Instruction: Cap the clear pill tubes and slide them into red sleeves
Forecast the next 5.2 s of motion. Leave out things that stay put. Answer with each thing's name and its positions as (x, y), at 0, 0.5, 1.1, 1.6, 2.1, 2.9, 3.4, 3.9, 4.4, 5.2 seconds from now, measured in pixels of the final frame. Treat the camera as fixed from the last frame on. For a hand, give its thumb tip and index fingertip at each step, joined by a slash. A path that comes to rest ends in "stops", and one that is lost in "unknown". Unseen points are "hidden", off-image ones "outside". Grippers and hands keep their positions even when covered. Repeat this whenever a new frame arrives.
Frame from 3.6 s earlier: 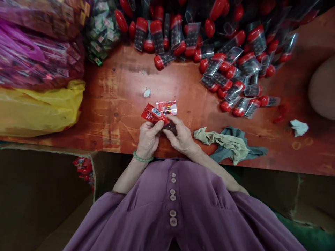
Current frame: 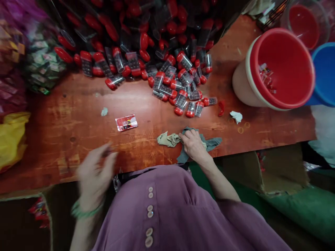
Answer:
clear pill tube with red cap: (181, 100) (181, 100) (181, 96) (169, 116) (164, 129) (161, 129) (158, 145) (159, 146) (156, 142) (147, 137)
red printed sleeve: (126, 123) (126, 123) (126, 122) (126, 121) (127, 122) (137, 133) (139, 136) (141, 138) (142, 140) (134, 134)
beige cloth rag: (173, 139) (184, 141) stops
left hand: (132, 149)/(132, 139) (177, 137)/(169, 139) (130, 129)/(133, 118) (128, 128)/(131, 124) (130, 127)/(131, 126) (143, 137)/(140, 137) (143, 143)/(142, 142) (144, 146)/(144, 143) (145, 148)/(148, 145) (128, 148)/(118, 130)
right hand: (182, 138)/(178, 136) (179, 130)/(184, 135) (174, 99)/(181, 90) (164, 121)/(164, 108) (160, 134)/(159, 122) (163, 131)/(159, 122) (158, 142)/(152, 131) (157, 143)/(148, 137) (153, 140)/(147, 137) (146, 136)/(143, 131)

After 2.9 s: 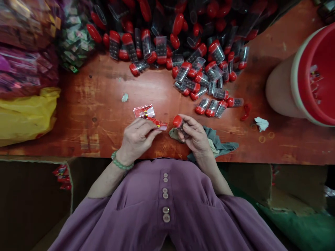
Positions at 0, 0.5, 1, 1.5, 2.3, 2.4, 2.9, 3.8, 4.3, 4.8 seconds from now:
clear pill tube with red cap: (181, 124) (175, 139) (176, 141) (173, 136) (164, 129) (162, 130) (157, 132) (150, 125) (149, 123) (147, 123)
red printed sleeve: (156, 123) (157, 127) (159, 129) (159, 131) (152, 124) (147, 126) (138, 125) (134, 116) (131, 114) (130, 113)
left hand: (161, 129)/(158, 128) (160, 135)/(160, 133) (161, 138)/(161, 135) (161, 140)/(164, 137) (146, 137)/(138, 118) (143, 133)/(148, 128) (147, 126)/(149, 128) (139, 117)/(145, 122) (142, 118)/(145, 120) (142, 117)/(146, 118)
right hand: (183, 126)/(179, 116) (176, 137)/(170, 124) (175, 137)/(165, 129) (170, 133)/(164, 130) (164, 128)/(161, 123) (160, 132)/(156, 125) (152, 135)/(152, 126) (152, 129)/(151, 121) (151, 127)/(149, 120) (147, 127)/(147, 120)

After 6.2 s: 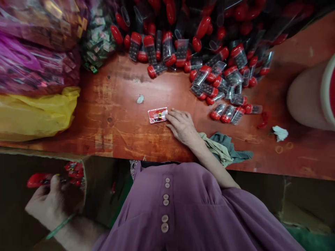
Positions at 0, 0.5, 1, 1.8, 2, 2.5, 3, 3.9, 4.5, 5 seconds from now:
clear pill tube with red cap: (218, 112) (218, 112) (219, 114) (196, 119) (195, 120) (189, 125) (184, 140) (182, 141) (179, 140) (176, 136)
red printed sleeve: (158, 115) (160, 113) (165, 109) (163, 109) (163, 110) (165, 115) (164, 127) (167, 135) (165, 134) (166, 130)
left hand: (82, 159)/(82, 154) (144, 132)/(143, 119) (167, 120)/(166, 120) (165, 117)/(166, 118) (165, 118)/(167, 117) (168, 121)/(167, 123) (169, 135)/(170, 135) (168, 142)/(173, 142) (170, 144)/(174, 140) (169, 146)/(166, 132)
right hand: (168, 124)/(165, 115) (166, 119)/(162, 117) (218, 117)/(210, 107) (192, 123)/(191, 114) (192, 123)/(191, 112) (192, 125)/(187, 116) (184, 135)/(179, 132) (180, 136)/(174, 135) (177, 134)/(172, 133) (176, 134)/(172, 129)

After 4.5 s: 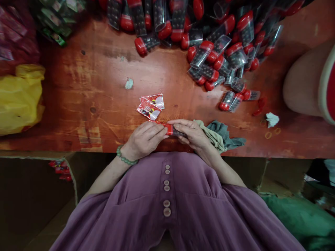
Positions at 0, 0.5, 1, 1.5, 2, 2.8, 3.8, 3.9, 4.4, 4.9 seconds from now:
clear pill tube with red cap: (175, 131) (172, 127) (163, 126) (164, 123) (163, 124) (157, 123) (160, 127) (161, 129) hidden hidden
red printed sleeve: (161, 127) (164, 123) (146, 122) (146, 120) (148, 119) (139, 110) (148, 121) (150, 123) hidden hidden
left hand: (165, 136)/(170, 131) (165, 139)/(161, 123) (152, 118)/(153, 119) (154, 115)/(153, 116) (156, 117)/(155, 116) (151, 114)/(154, 114) (157, 124)/(161, 121) (161, 126)/(164, 124) unknown
right hand: (173, 125)/(167, 124) (173, 125)/(168, 119) (158, 128)/(156, 119) (158, 124)/(159, 113) (156, 129)/(157, 111) (162, 128)/(157, 115) (162, 134)/(163, 125) (161, 135)/(165, 128) (161, 143)/(165, 140) (233, 106)/(229, 96)

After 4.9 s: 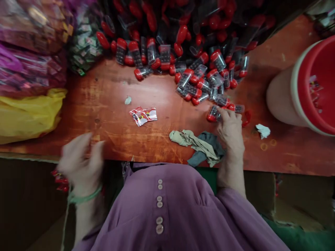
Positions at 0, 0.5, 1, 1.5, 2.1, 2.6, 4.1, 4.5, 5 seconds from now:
clear pill tube with red cap: (213, 114) (202, 113) (190, 112) (154, 136) (148, 135) (147, 138) (155, 142) (157, 144) (157, 141)
red printed sleeve: (139, 116) (141, 114) (141, 114) (134, 122) (137, 128) (141, 131) (145, 135) (147, 140) (150, 137)
left hand: (111, 151)/(108, 132) (140, 122)/(146, 119) (139, 118)/(142, 120) (135, 126)/(134, 127) (138, 141)/(138, 127) (138, 134)/(139, 136) (141, 138)/(144, 137) (143, 143)/(148, 142) (151, 143)/(156, 139)
right hand: (219, 117)/(215, 110) (198, 117)/(201, 111) (188, 111)/(187, 109) (150, 140)/(150, 125) (140, 140)/(140, 133) (140, 142)/(142, 137) (152, 138)/(152, 130) (152, 139)/(151, 135) (152, 134)/(153, 134)

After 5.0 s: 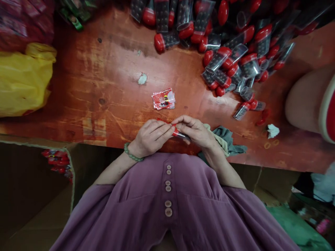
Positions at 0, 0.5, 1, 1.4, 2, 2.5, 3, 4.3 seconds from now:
clear pill tube with red cap: (180, 135) (177, 127) (168, 125) (165, 122) (164, 118) (163, 117) (165, 118) (175, 135)
red printed sleeve: (170, 129) (164, 120) (150, 115) (146, 114) (145, 109) (145, 107) (147, 105) (152, 122)
left hand: (168, 134)/(176, 132) (162, 134)/(155, 114) (160, 118)/(159, 118) (164, 117)/(162, 115) (155, 114)/(156, 114) (157, 111)/(161, 109) (159, 113)/(160, 111) (171, 128)/(169, 121)
right hand: (175, 126)/(173, 125) (177, 119)/(173, 119) (165, 131)/(164, 117) (165, 129)/(162, 122) (162, 124)/(160, 116) (160, 124)/(157, 117) (158, 123)/(156, 119) (170, 141)/(170, 130)

